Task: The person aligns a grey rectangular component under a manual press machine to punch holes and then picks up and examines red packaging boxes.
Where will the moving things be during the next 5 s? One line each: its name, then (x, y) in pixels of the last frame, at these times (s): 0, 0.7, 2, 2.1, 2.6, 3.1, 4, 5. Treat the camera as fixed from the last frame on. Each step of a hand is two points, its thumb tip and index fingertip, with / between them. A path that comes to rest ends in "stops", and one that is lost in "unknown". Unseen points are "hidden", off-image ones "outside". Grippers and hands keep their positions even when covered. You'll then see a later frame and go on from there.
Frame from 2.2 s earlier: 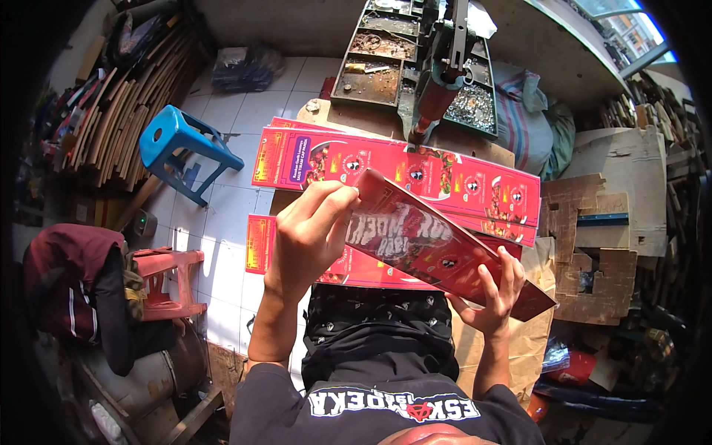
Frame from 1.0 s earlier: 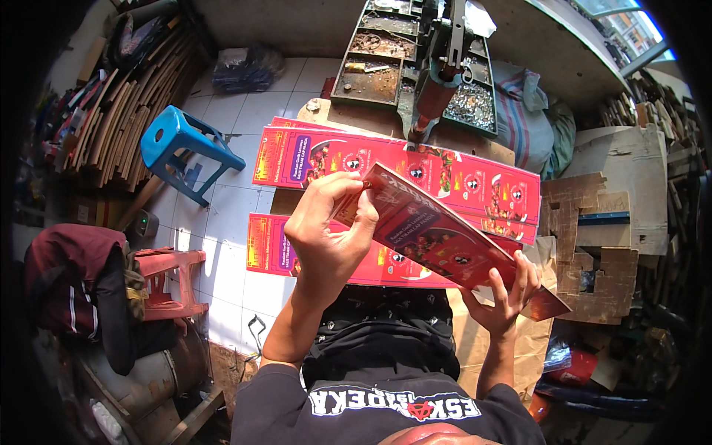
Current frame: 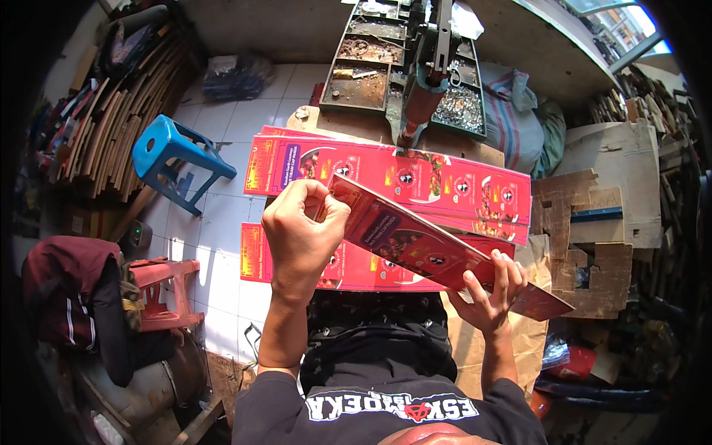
long red printed card with grey back: (428, 245) (429, 246) (428, 234) (422, 223) (400, 185) (408, 185) (399, 180) (397, 182)
stack of long red printed cards: (392, 175) (392, 175) (392, 175) (392, 175) (392, 175) (407, 188) stops
left hand: (330, 200)/(324, 198) (340, 203)/(332, 201) (258, 224)/(264, 213) (259, 229)/(264, 218) (269, 218)/(257, 197) (291, 202)/(263, 155) stops
right hand: (455, 284)/(465, 273) (449, 292)/(473, 272) (449, 277)/(463, 242) (444, 264)/(454, 228) (428, 231)/(436, 186) (510, 245)/(543, 213) (500, 244)/(527, 204) (473, 234)/(464, 164)

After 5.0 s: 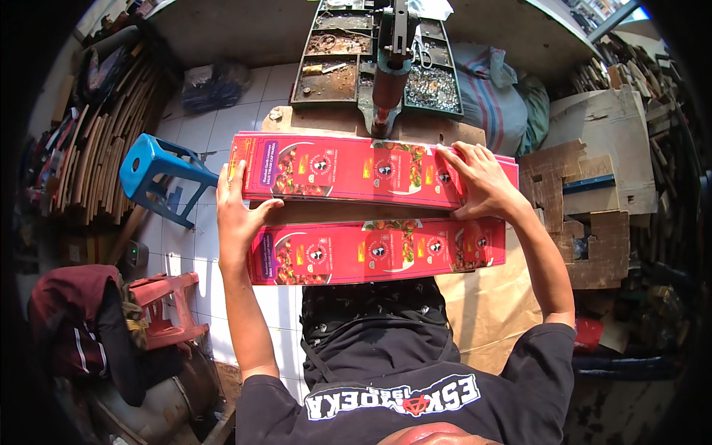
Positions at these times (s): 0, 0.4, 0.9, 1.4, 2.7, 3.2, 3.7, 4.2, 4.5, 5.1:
left hand: (276, 202)/(240, 161) (276, 203)/(241, 161) (275, 203)/(240, 162) (273, 211)/(288, 127) (274, 203)/(315, 135) (274, 209)/(313, 137) (275, 204)/(313, 136) (261, 193)/(256, 153) (252, 227)/(248, 228) (331, 219)/(326, 214)
right hand: (460, 214)/(442, 144) (460, 210)/(438, 143) (463, 211)/(436, 144) (461, 209)/(435, 143) (461, 211)/(432, 144) (459, 210)/(432, 142) (457, 212)/(432, 143) (492, 183)/(508, 141) (512, 201)/(521, 184) (425, 101)/(431, 89)

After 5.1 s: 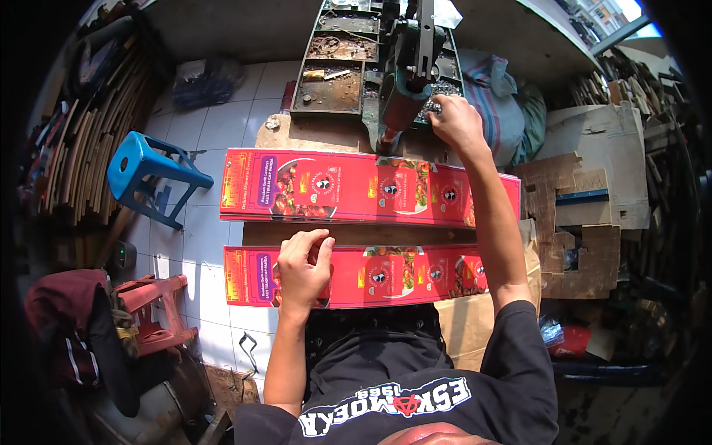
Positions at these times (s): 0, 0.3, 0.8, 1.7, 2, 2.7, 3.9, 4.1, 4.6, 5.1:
left hand: (330, 240)/(326, 234) (330, 239)/(326, 234) (329, 236)/(326, 234) (329, 236)/(326, 234) (329, 238)/(326, 236) (330, 239)/(328, 236) (331, 239)/(328, 233) (331, 239)/(326, 233) (322, 240)/(318, 232) (281, 254)/(278, 248)
right hand: (430, 115)/(437, 102) (436, 107)/(434, 102) (447, 97)/(443, 92) (468, 82)/(463, 87) (457, 89)/(452, 90) (403, 136)/(402, 120) (392, 140)/(393, 120) (389, 141)/(390, 118) (410, 140)/(405, 109) (409, 173)/(407, 140)

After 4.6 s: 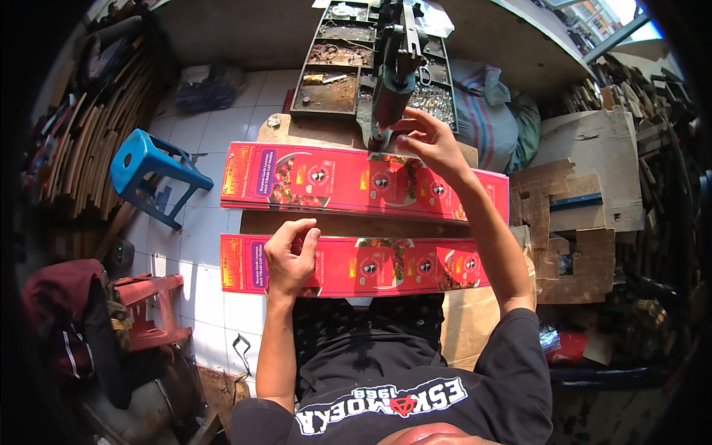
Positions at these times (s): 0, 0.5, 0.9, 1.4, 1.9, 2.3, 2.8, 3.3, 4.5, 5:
long red printed card with grey back: (358, 267) (358, 267) (358, 267) (358, 267) (359, 267) (362, 263) (358, 258) (349, 289) (418, 246) (415, 232)
left hand: (316, 231)/(313, 224) (276, 242)/(273, 237) (272, 251)/(270, 247) (268, 250)/(266, 246) (222, 251)/(216, 242) (222, 249)/(215, 239) (216, 247)/(209, 237) (159, 287)/(154, 239) (359, 173)/(351, 150) (355, 168)/(345, 145)
right hand: (401, 139)/(397, 111) (399, 169)/(397, 139) (391, 162)/(388, 132) (391, 165)/(387, 136) (498, 245)/(514, 234) (488, 256)/(497, 245) (500, 253)/(506, 245) (576, 282)/(566, 265) (456, 290)/(465, 263) (457, 278)/(465, 252)

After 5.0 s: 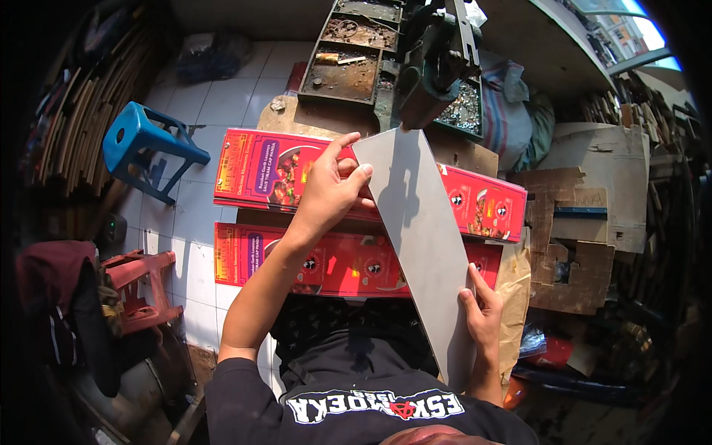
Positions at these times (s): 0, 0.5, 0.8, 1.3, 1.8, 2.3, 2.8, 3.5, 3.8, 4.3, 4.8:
long red printed card with grey back: (428, 245) (427, 243) (429, 244) (416, 261) (400, 261) stops
left hand: (369, 167)/(359, 137) (370, 167)/(360, 135) (370, 169)/(360, 137) (351, 187)/(339, 157) (334, 196)/(324, 169) (336, 197)/(325, 169) (335, 196)/(325, 169) stops
right hand: (462, 290)/(473, 264) (462, 291)/(472, 264) (463, 290)/(473, 265) (465, 290)/(463, 279) (453, 106)/(454, 95) (451, 104)/(450, 100) (455, 101)/(452, 94) (442, 86)/(440, 90) (438, 105)/(433, 104) (413, 132)/(412, 136) (412, 137)/(411, 120)

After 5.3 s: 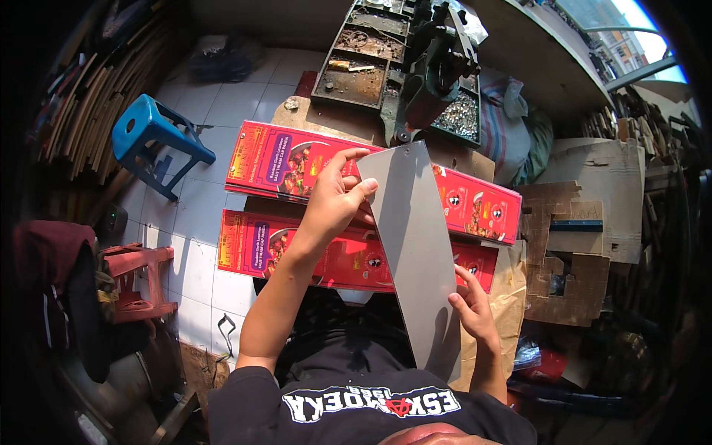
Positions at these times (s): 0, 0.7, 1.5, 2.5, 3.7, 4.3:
long red printed card with grey back: (419, 254) (441, 241) (440, 241) (438, 247) (474, 247) (476, 249)
left hand: (373, 182)/(367, 154) (399, 162)/(384, 133) (401, 162)/(386, 131) (398, 161)/(386, 130) (346, 194)/(367, 176) (350, 211)/(348, 185)
right hand: (450, 292)/(452, 266) (461, 275)/(471, 252) (462, 278)/(471, 253) (460, 279)/(466, 254) (474, 292)/(502, 257) (479, 285)/(510, 259)

